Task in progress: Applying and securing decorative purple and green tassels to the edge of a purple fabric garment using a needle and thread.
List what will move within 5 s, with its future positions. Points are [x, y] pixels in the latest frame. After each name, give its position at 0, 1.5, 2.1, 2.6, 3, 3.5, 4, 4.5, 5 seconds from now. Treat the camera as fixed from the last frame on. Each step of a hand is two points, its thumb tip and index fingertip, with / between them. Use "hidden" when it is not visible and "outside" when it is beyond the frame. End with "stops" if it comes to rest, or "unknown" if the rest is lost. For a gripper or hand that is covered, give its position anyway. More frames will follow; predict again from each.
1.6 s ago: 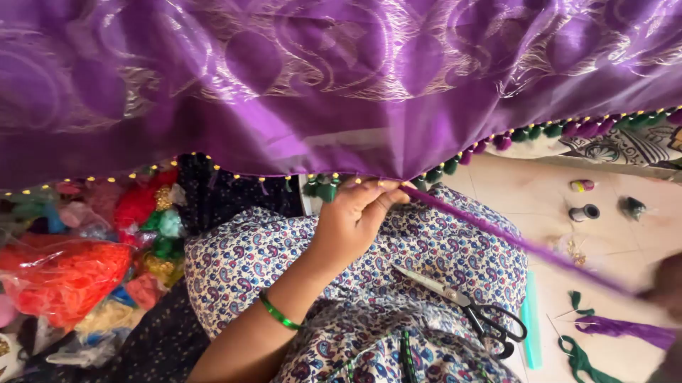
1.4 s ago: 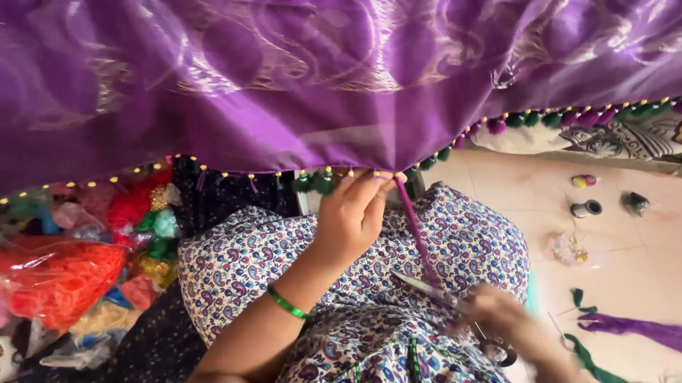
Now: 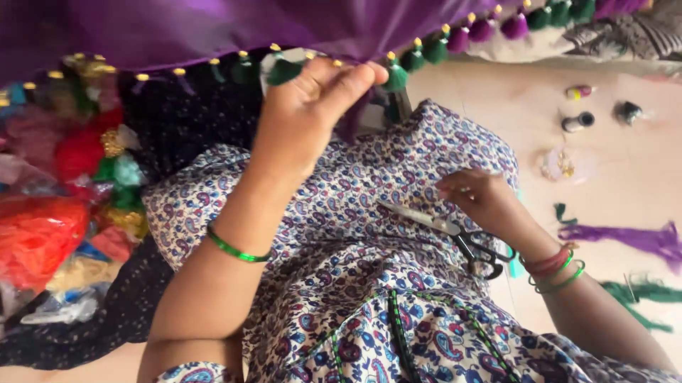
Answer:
purple embroidered fabric: [309, 27] outside outside outside outside outside outside outside outside
turquoise comb: [516, 250] [637, 97] [448, 77] [354, 223] [372, 211] stops
purple thread bundle with needle: [352, 119] [330, 118] [333, 141] [352, 92] [355, 132] [384, 131] [372, 133] [363, 119] [372, 118]
left hand: [365, 76]/[375, 73] [345, 77]/[360, 85] [349, 78]/[361, 88] [353, 102]/[364, 100] [347, 111]/[346, 99] [359, 96]/[365, 86] [360, 101]/[371, 92] [362, 112]/[376, 111] [367, 99]/[380, 96]
right hand: [449, 188]/[444, 182] [614, 181]/[611, 175] [447, 109]/[426, 94] [379, 215]/[366, 197] [370, 94]/[356, 108] [406, 125]/[380, 136] [377, 149]/[365, 169] [383, 120]/[385, 101] [371, 119]/[366, 115]

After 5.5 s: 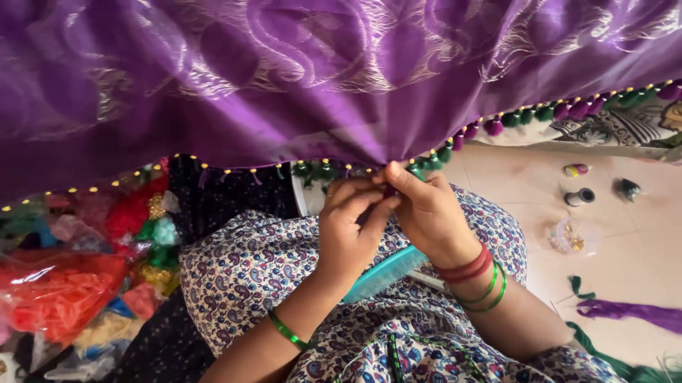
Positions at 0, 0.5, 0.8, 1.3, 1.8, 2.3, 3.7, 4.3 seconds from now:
purple embroidered fabric: [336, 80] [312, 79] [308, 78] [314, 83] [311, 85] [327, 69] [283, 105] [276, 113]
purple thread bundle with needle: [390, 194] [381, 206] [376, 214] [381, 210] [386, 206] [391, 202] [384, 201] hidden
thin metallic thread: hidden hidden hidden hidden hidden [381, 229] [433, 241] [400, 200]
left hand: [393, 199]/[384, 191] [385, 189]/[395, 183] [388, 186]/[394, 181] [401, 188]/[403, 183] [398, 192]/[404, 188] [379, 189]/[389, 190] [369, 185]/[381, 183] [372, 205]/[384, 201]
right hand: [403, 167]/[386, 172] [389, 196]/[377, 192] [440, 174]/[443, 170] unknown

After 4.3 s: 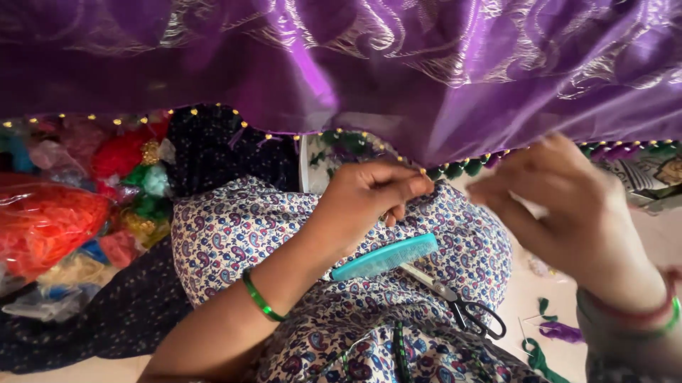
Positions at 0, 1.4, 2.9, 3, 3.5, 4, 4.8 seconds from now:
purple embroidered fabric: [352, 66] [353, 51] [400, 42] [397, 41] [394, 48] [398, 50] [402, 55]
thin metallic thread: [453, 189] [413, 178] hidden hidden hidden hidden [430, 194]
left hand: [419, 187]/[429, 187] [403, 171]/[404, 162] [407, 174]/[413, 161] [409, 176]/[419, 161] [411, 174]/[408, 164] [420, 176]/[412, 169] [426, 196]/[428, 186]
right hand: [477, 200]/[477, 184] [448, 192]/[430, 180] [424, 153]/[411, 142] [424, 156]/[410, 141] [430, 163]/[425, 162] [427, 168]/[423, 166] [449, 205]/[445, 194]

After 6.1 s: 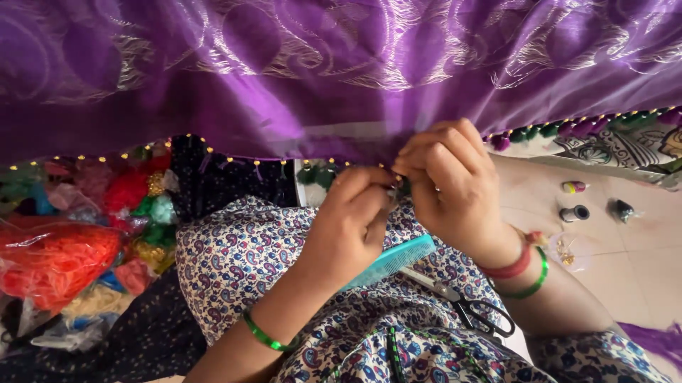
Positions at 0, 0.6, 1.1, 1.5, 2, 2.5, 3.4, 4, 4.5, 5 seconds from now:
purple embroidered fabric: [341, 77] [331, 72] [328, 67] [331, 66] [317, 68] [321, 71] [332, 61] stops
black-handled scissors: [452, 295] [452, 295] [452, 295] [452, 295] [452, 295] [452, 295] [452, 295] [452, 295] [452, 295] [435, 284]
purple thread bundle with needle: hidden hidden [372, 186] [387, 172] hidden hidden [371, 188] [371, 188] [371, 188] [369, 141]
thin metallic thread: hidden hidden hidden hidden hidden [359, 139] [407, 183] [387, 181] [374, 182] [375, 145]
left hand: [385, 207]/[385, 199] [372, 172]/[388, 149] [367, 171]/[357, 177] [377, 175]/[372, 181] [375, 184]/[374, 177] [362, 176]/[360, 171] [389, 191]/[383, 184] [368, 170]/[367, 176] [362, 178]/[357, 181] [375, 159]/[370, 157]
right hand: [413, 163]/[408, 162] [403, 193]/[397, 188] [409, 183]/[389, 174] [416, 177]/[401, 166] [402, 164]/[390, 146] [383, 177]/[373, 162] [427, 175]/[430, 157] [415, 174]/[422, 174] [398, 184]/[399, 181] [442, 299]/[434, 288]

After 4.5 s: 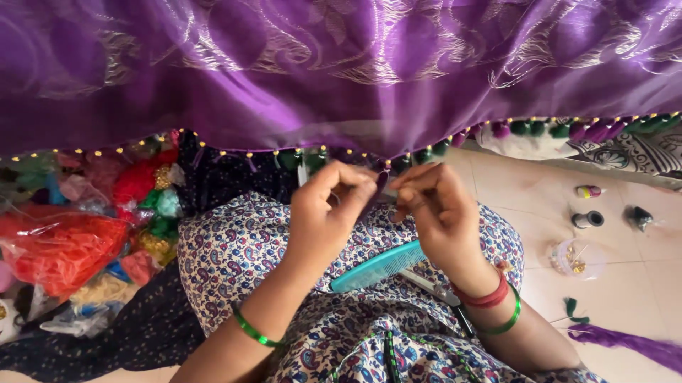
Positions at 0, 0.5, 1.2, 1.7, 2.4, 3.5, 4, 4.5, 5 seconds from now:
purple embroidered fabric: [341, 72] [341, 72] [341, 72] [306, 80] [308, 69] [293, 89] stops
black-handled scissors: [449, 298] [443, 295] [495, 322] [459, 230] [477, 224] [438, 162] [444, 261] [437, 299] [437, 299]
purple thread bundle with needle: [375, 194] [384, 149] [402, 129] [360, 140] [357, 124] [356, 148] [318, 208] [290, 255] [369, 186]
thin metallic thread: [386, 189] [388, 153] [401, 131] [360, 145] hidden hidden hidden hidden hidden
left hand: [374, 185]/[369, 188] [388, 167]/[382, 165] [395, 146]/[391, 146] [352, 152]/[346, 158] [365, 130]/[361, 116] [368, 154]/[376, 153] [321, 236]/[328, 248] [289, 289]/[299, 292] [325, 198]/[334, 197]
right hand: [410, 193]/[411, 189] [449, 310]/[442, 299] [501, 359]/[502, 347] [486, 284]/[490, 279] [490, 273]/[497, 267] [455, 220]/[491, 187] [471, 294]/[477, 270] [334, 225]/[319, 219] [415, 167]/[407, 157]

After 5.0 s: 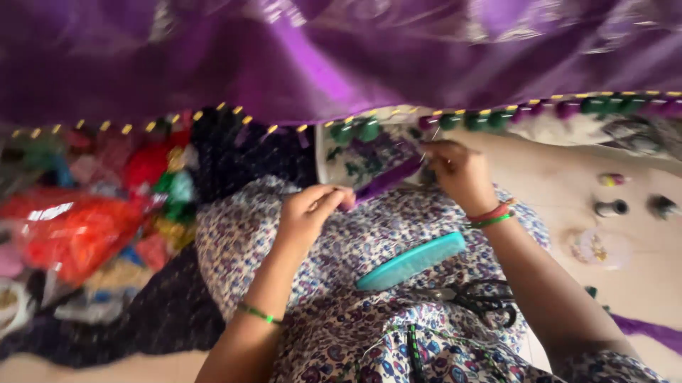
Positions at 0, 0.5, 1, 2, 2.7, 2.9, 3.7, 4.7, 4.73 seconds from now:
purple embroidered fabric: [368, 59] [368, 59] [368, 59] [355, 67] [375, 83] [377, 81] [377, 82] [338, 78] [337, 77]
purple thread bundle with needle: [386, 182] [441, 187] [526, 195] [444, 205] hidden hidden hidden hidden hidden
left hand: [338, 196]/[347, 194] [425, 221]/[413, 167] [378, 227]/[379, 227] [391, 131]/[390, 128] [413, 188]/[412, 179] [415, 189]/[415, 181] [419, 192]/[418, 184] [453, 174]/[469, 186] [451, 170]/[468, 183]
right hand: [429, 161]/[421, 150] [424, 194]/[422, 185] outside/[664, 175] [518, 181]/[517, 181] [459, 184]/[443, 164] [457, 183]/[440, 164] [434, 191]/[437, 175] [470, 167]/[481, 181] [472, 166]/[481, 183]

